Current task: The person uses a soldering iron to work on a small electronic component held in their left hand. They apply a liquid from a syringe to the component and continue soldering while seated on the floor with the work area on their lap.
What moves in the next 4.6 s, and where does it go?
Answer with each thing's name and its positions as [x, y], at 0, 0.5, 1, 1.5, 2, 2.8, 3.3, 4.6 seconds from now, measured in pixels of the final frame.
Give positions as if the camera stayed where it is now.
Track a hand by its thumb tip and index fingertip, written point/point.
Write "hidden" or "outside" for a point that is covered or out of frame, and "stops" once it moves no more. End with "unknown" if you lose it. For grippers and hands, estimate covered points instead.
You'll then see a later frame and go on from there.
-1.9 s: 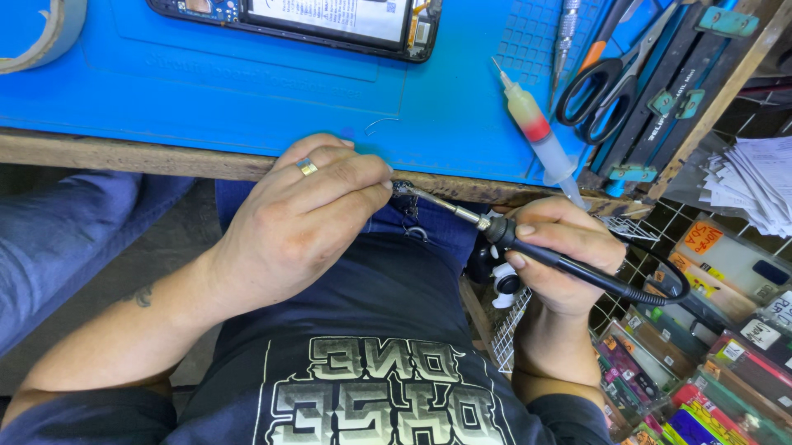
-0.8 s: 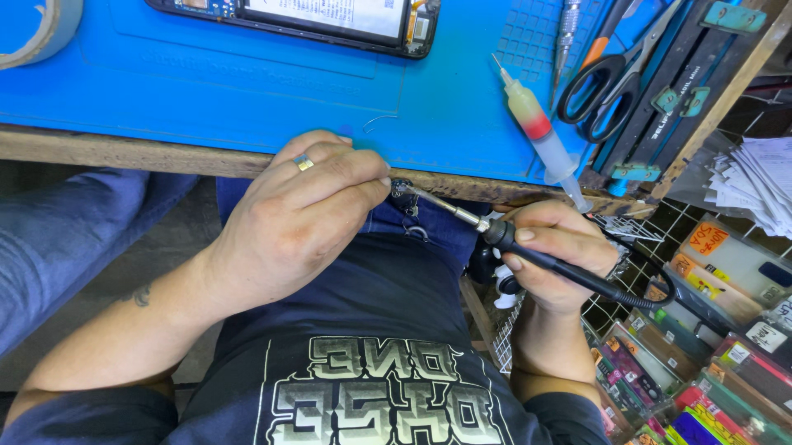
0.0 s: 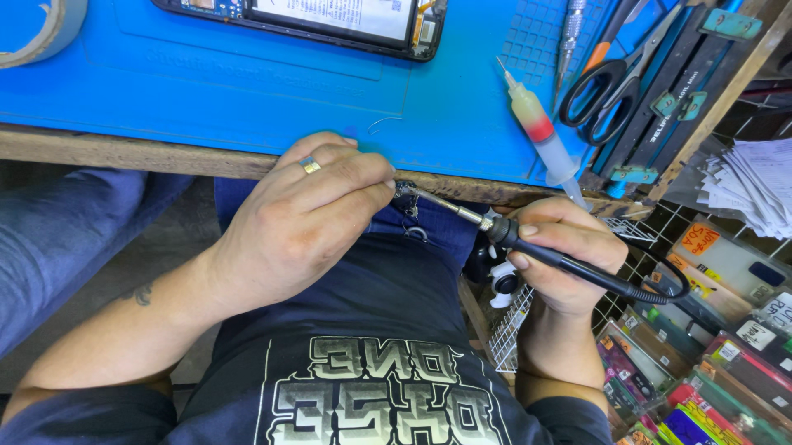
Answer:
black-handled soldering iron: [530, 246] [532, 248] [531, 249] [531, 249] [538, 246] [544, 241] [545, 242] [568, 234]
small dark circuit board: [403, 189] [405, 182] [408, 183] [410, 183] [413, 182] [413, 177] [411, 180] [428, 175]
left hand: [374, 216]/[387, 192] [378, 211]/[391, 185] [381, 210]/[392, 187] [384, 208]/[395, 187] [386, 210]/[396, 184] [384, 211]/[397, 181] [383, 211]/[396, 183] [399, 215]/[413, 179]
right hand: [511, 254]/[525, 227] [513, 252]/[525, 228] [508, 253]/[526, 229] [510, 253]/[527, 230] [517, 253]/[534, 226] [522, 249]/[538, 221] [521, 250]/[540, 222] [550, 245]/[564, 216]

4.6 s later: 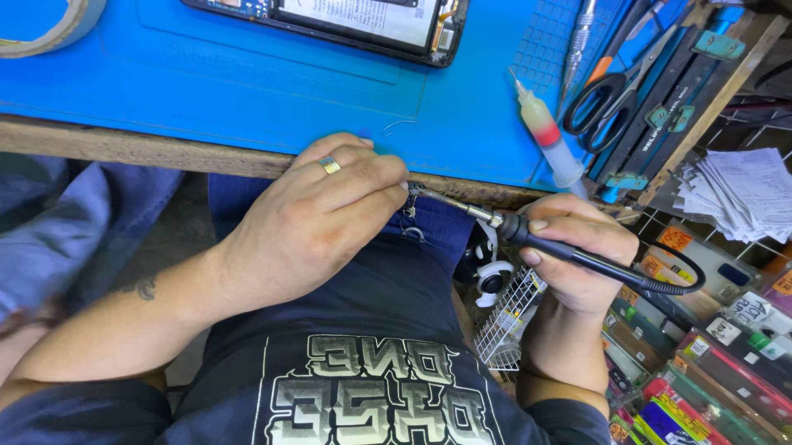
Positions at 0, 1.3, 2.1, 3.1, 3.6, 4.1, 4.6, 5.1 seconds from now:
left hand: [386, 225]/[400, 192] [393, 219]/[404, 193] [390, 220]/[401, 194] [389, 216]/[399, 188] [386, 215]/[397, 189] [384, 213]/[396, 187] stops

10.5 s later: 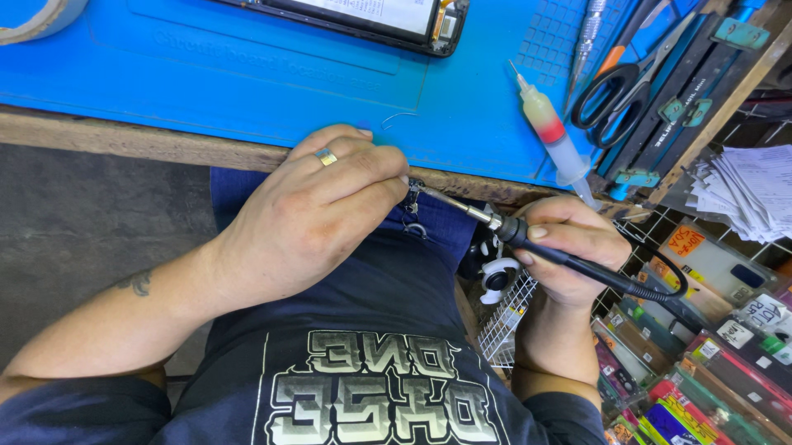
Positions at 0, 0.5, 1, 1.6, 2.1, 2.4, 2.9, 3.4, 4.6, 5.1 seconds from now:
black-handled soldering iron: [540, 247] [564, 246] [562, 249] [554, 248] [583, 256] [606, 261] [615, 251] [593, 263] [585, 265] [608, 276]
small dark circuit board: [415, 185] [419, 192] [433, 188] [430, 189] [441, 196] [456, 204] [454, 210] [465, 199] [474, 185] [494, 198]
left hand: [389, 216]/[403, 187] [390, 219]/[405, 198] [401, 211]/[418, 191] [396, 213]/[415, 189] [404, 225]/[422, 195] [417, 222]/[440, 196] [413, 226]/[432, 198] [433, 208]/[461, 175] [440, 200]/[454, 183] [478, 198]/[484, 183]
right hand: [517, 249]/[534, 227] [555, 264]/[562, 222] [547, 261]/[560, 230] [544, 260]/[552, 227] [575, 272]/[582, 233] [625, 277]/[628, 248] [628, 287]/[635, 245] [601, 272]/[619, 244] [567, 273]/[608, 258] [598, 290]/[643, 270]

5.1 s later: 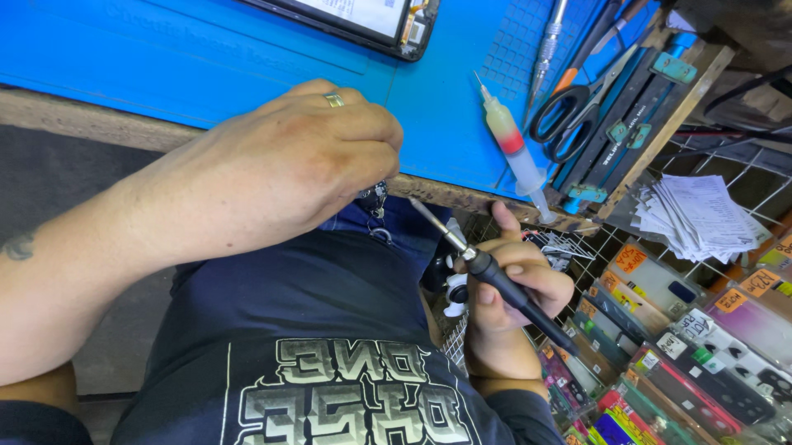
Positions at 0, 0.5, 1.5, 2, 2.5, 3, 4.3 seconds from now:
black-handled soldering iron: [491, 274] [485, 280] [471, 268] [473, 271] [478, 273] [476, 273] [484, 273]
left hand: [360, 195]/[363, 181] [376, 196]/[371, 190] [366, 188]/[369, 177] [366, 190]/[367, 179] [368, 192]/[368, 180] [371, 194]/[371, 181] [375, 196]/[368, 183]
right hand: [481, 286]/[521, 269] [491, 290]/[512, 273] [478, 278]/[495, 262] [477, 280]/[496, 269] [484, 281]/[499, 268] [477, 282]/[498, 270] [489, 287]/[506, 269]

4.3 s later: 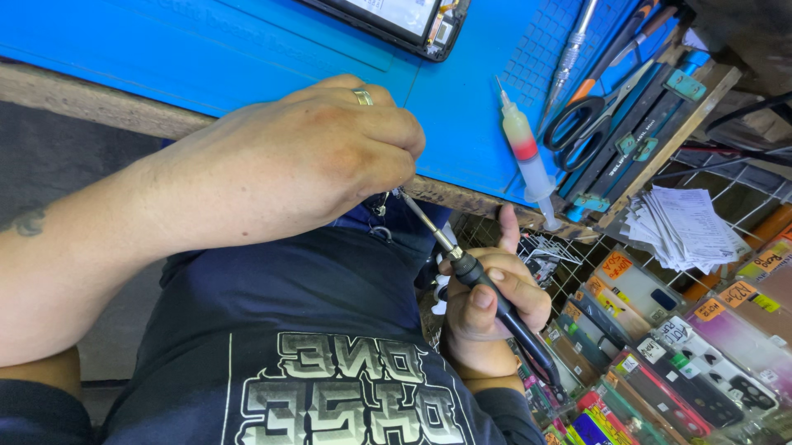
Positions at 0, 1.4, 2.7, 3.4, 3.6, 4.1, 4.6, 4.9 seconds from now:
black-handled soldering iron: [478, 279] [498, 280] [480, 283] stops
right hand: [482, 293]/[498, 276] [485, 299]/[517, 277] [483, 291]/[498, 275] stops

